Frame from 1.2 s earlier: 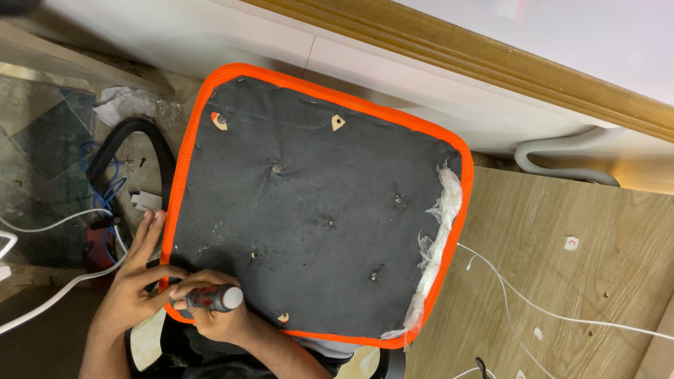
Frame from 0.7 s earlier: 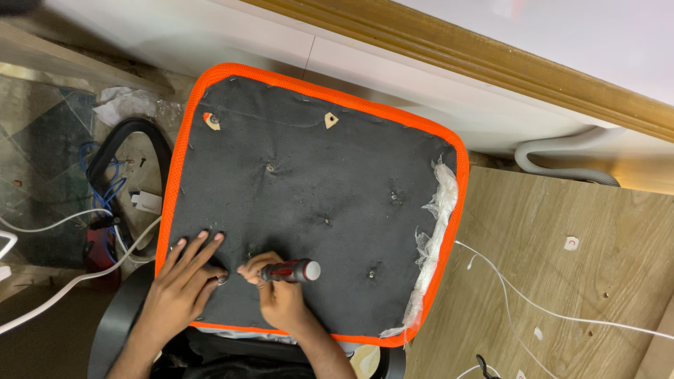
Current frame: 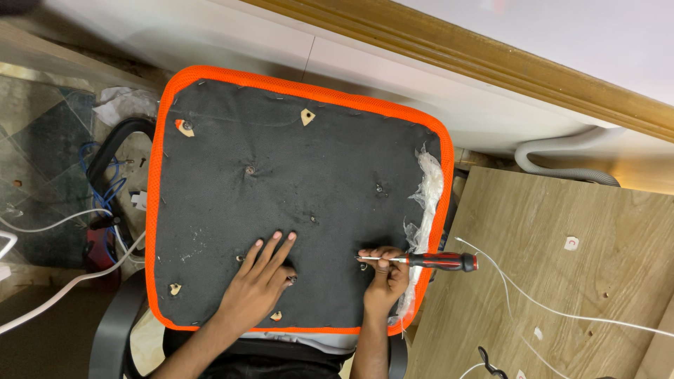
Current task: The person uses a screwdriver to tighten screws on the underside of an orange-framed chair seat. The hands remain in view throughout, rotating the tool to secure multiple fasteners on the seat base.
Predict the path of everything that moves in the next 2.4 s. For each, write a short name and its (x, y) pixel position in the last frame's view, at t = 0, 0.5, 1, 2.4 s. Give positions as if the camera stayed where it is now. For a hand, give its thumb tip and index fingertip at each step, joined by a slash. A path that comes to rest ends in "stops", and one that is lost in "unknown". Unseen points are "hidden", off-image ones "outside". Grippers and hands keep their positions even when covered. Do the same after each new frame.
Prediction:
red and black screwdriver: (423, 260) (402, 273) (409, 270) (410, 271)
left hand: (293, 284)/(285, 277) (289, 291)/(283, 284) (239, 267)/(245, 257) (238, 262)/(248, 257)
right hand: (382, 256)/(383, 255) (361, 256)/(360, 256) (367, 258)/(367, 257) (367, 262)/(367, 261)

